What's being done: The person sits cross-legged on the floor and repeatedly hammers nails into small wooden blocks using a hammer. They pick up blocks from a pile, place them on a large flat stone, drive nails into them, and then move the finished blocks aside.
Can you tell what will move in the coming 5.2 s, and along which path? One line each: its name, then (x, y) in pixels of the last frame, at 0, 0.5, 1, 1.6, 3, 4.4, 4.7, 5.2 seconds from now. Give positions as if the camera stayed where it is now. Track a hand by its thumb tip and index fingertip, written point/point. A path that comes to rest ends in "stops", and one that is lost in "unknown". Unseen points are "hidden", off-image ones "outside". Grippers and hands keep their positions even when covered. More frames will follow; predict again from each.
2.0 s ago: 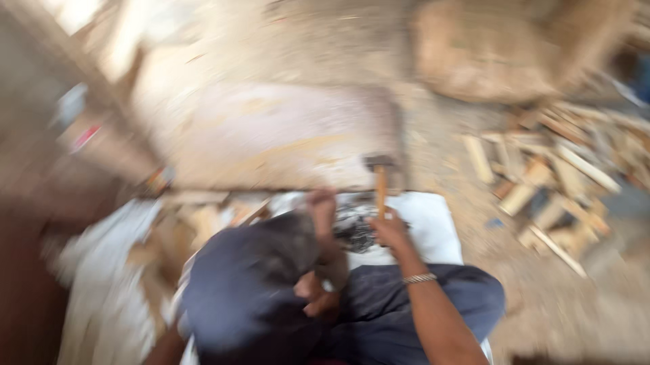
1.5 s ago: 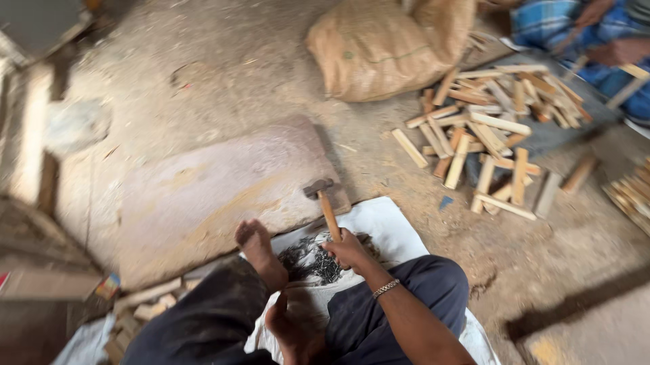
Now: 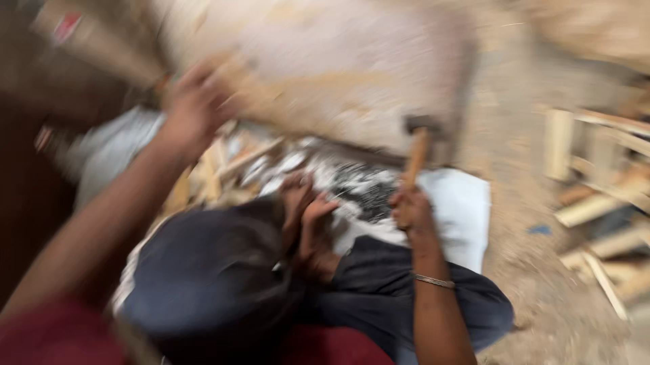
ball-peen hammer with wooden handle: (414, 164) (420, 172) (422, 173) (407, 175) (401, 176) (419, 88) (390, 127) (396, 174)
pale wooden block: (230, 79) (326, 71) (334, 107) (338, 104) (330, 104) (334, 99) (334, 100) (342, 90)
left hand: (223, 82)/(232, 66) (327, 76)/(331, 72) (358, 131)/(357, 127) (354, 208)/(356, 204) (363, 102)/(370, 103) (365, 107)/(363, 68) (364, 104)/(365, 71) (370, 90)/(379, 75)
right hand: (404, 182)/(397, 181) (417, 188)/(398, 181) (420, 186)/(402, 178) (395, 181)/(392, 171) (393, 186)/(390, 174) (391, 130)/(416, 103) (378, 160)/(399, 136) (384, 187)/(408, 169)

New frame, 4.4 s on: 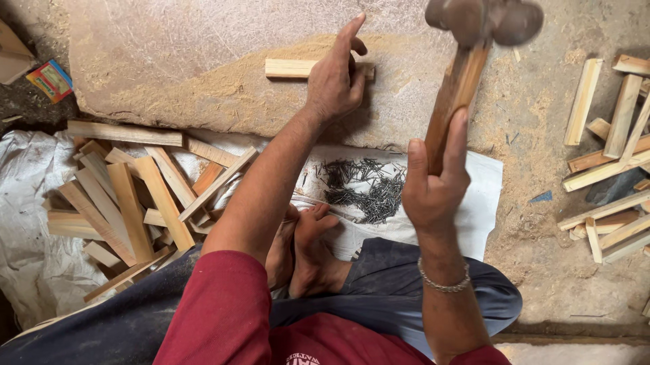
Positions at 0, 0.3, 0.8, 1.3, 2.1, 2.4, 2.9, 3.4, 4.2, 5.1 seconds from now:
ball-peen hammer with wooden handle: (459, 86) (399, 112) (405, 166) (408, 171) (408, 167) (410, 166) (409, 170) (410, 172) (418, 95) (410, 164)
pale wooden block: (318, 70) (316, 69) (332, 63) (308, 70) (327, 71) stops
left hand: (357, 70)/(357, 20) (354, 62)/(357, 20) (366, 52)/(380, 28) (274, 58)/(254, 56) (361, 201)/(361, 190) (369, 195)/(368, 191) (351, 76)/(351, 79) (356, 54)/(366, 51) (373, 66)/(364, 13) (351, 59)/(358, 9)
right hand: (414, 143)/(456, 113) (386, 158)/(410, 123) (393, 188)/(417, 155) (395, 189)/(417, 154) (397, 185)/(418, 150) (397, 185)/(419, 150) (396, 190)/(420, 156) (397, 192)/(419, 159) (398, 143)/(425, 107) (394, 184)/(422, 149)

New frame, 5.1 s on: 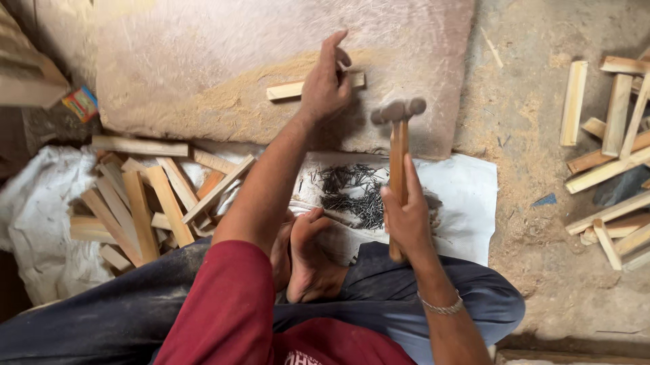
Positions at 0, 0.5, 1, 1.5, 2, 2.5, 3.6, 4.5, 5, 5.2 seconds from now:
ball-peen hammer with wooden handle: (398, 167) (382, 175) (398, 172) (397, 171) (397, 173) (398, 175) (402, 170) stops
pale wooden block: (313, 87) (341, 57) hidden hidden hidden hidden (593, 73) stops
tan wooden block: (219, 189) (220, 189) (221, 189) (222, 189) (328, 109) (322, 94) (334, 85) (334, 85) (328, 85) (326, 87)
left hand: (341, 76)/(342, 31) (324, 75)/(317, 39) (375, 122)/(349, 128) (228, 187)/(222, 191) (310, 117)/(320, 102) (308, 96)/(302, 94) (362, 208)/(363, 204) (364, 141)/(363, 126) (366, 77)/(372, 72) (365, 76)/(373, 72)
right hand: (383, 187)/(410, 153) (373, 195)/(391, 164) (390, 188)/(407, 158) (389, 187)/(408, 156) (389, 187)/(406, 158) (390, 187)/(405, 157) (394, 181)/(412, 154) stops

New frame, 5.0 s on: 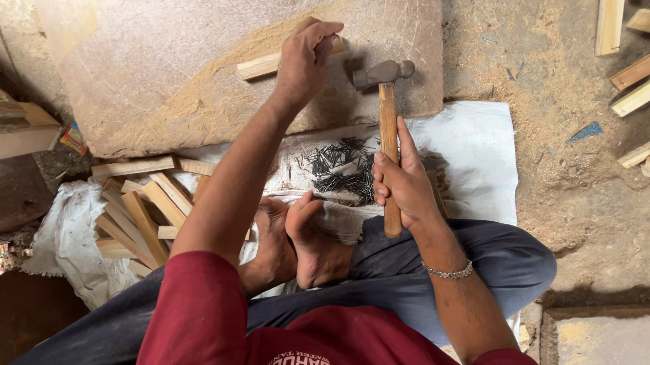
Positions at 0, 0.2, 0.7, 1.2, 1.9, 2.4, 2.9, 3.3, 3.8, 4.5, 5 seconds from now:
ball-peen hammer with wooden handle: (389, 137) (388, 137) (390, 137) (392, 136) (390, 56) (402, 44) (400, 123) (404, 133) stops
tan wooden block: (289, 59) (289, 61) (288, 63) (287, 59) (288, 60) (286, 60) (291, 59) (322, 4) (281, 73) (285, 53) (285, 53)
left hand: (330, 37)/(336, 30) (330, 36)/(338, 28) (337, 43)/(344, 35) (350, 55)/(355, 42) (355, 44)/outside (341, 47)/outside (334, 48)/outside (324, 11)/outside (258, 64)/(254, 59) (363, 183)/(361, 168) (370, 183)/(358, 175)
right hand: (377, 157)/(398, 118) (378, 157)/(399, 119) (381, 160)/(401, 124) (380, 156)/(404, 117) (379, 116)/(405, 70) (377, 109)/(415, 61) (386, 150)/(410, 107) (390, 159)/(416, 116) (390, 158)/(416, 116) (389, 152)/(416, 110) (388, 153)/(415, 110)

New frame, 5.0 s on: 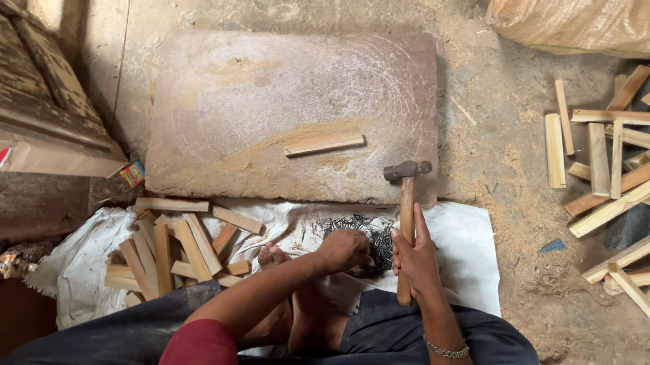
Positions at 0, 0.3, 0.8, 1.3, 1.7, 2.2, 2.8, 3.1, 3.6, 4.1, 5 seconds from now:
ball-peen hammer with wooden handle: (407, 221) (406, 222) (407, 221) (407, 221) (408, 222) (401, 196) (403, 145) (385, 163) (386, 223) (380, 228) (392, 223)
left hand: (372, 262)/(362, 254) (375, 248)/(367, 242) (359, 197)/(360, 199) (354, 132)/(358, 130) (354, 136)/(358, 136) (364, 139)/(362, 121) (360, 141)/(346, 105) (353, 139)/(345, 104) (333, 145)/(335, 121) (459, 135)/(462, 109) (234, 247)/(224, 241)
right hand: (392, 233)/(417, 204) (393, 233)/(418, 205) (394, 236)/(419, 207) (393, 237)/(417, 209) (394, 238)/(418, 211) (388, 220)/(411, 189) (390, 186)/(411, 153) (378, 201)/(397, 169) (376, 241)/(394, 215) (370, 238)/(388, 213) (382, 238)/(403, 210)

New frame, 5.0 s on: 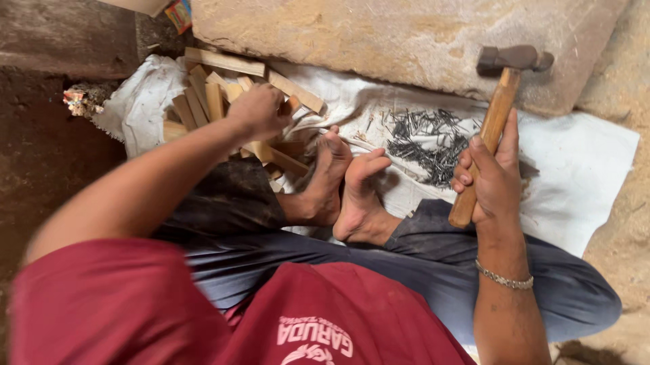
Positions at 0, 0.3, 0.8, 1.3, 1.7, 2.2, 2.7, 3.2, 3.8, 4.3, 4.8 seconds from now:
ball-peen hammer with wooden handle: (494, 124) (489, 125) (523, 123) (518, 125) (519, 124) (515, 127) (517, 128) (517, 128) (537, 42) (530, 42) (518, 126)
orange-tinted wooden block: (262, 122) (316, 55) outside outside outside outside (439, 3) (440, 4) (444, 1) stops
left hand: (291, 119)/(280, 111) (287, 35)/(305, 17) (460, 4)/outside (428, 170)/(430, 161) (441, 165)/(440, 160) (443, 104)/(450, 97) outside (496, 4)/outside (504, 12)/outside (479, 7)/outside (483, 9)/outside
right hand: (475, 140)/(514, 109) (471, 142)/(505, 110) (504, 135)/(539, 110) (501, 136)/(538, 112) (500, 133)/(537, 108) (497, 137)/(533, 114) (500, 136)/(536, 112) (496, 138)/(536, 113) (501, 92)/(559, 43) (503, 90)/(558, 47) (488, 147)/(538, 114)

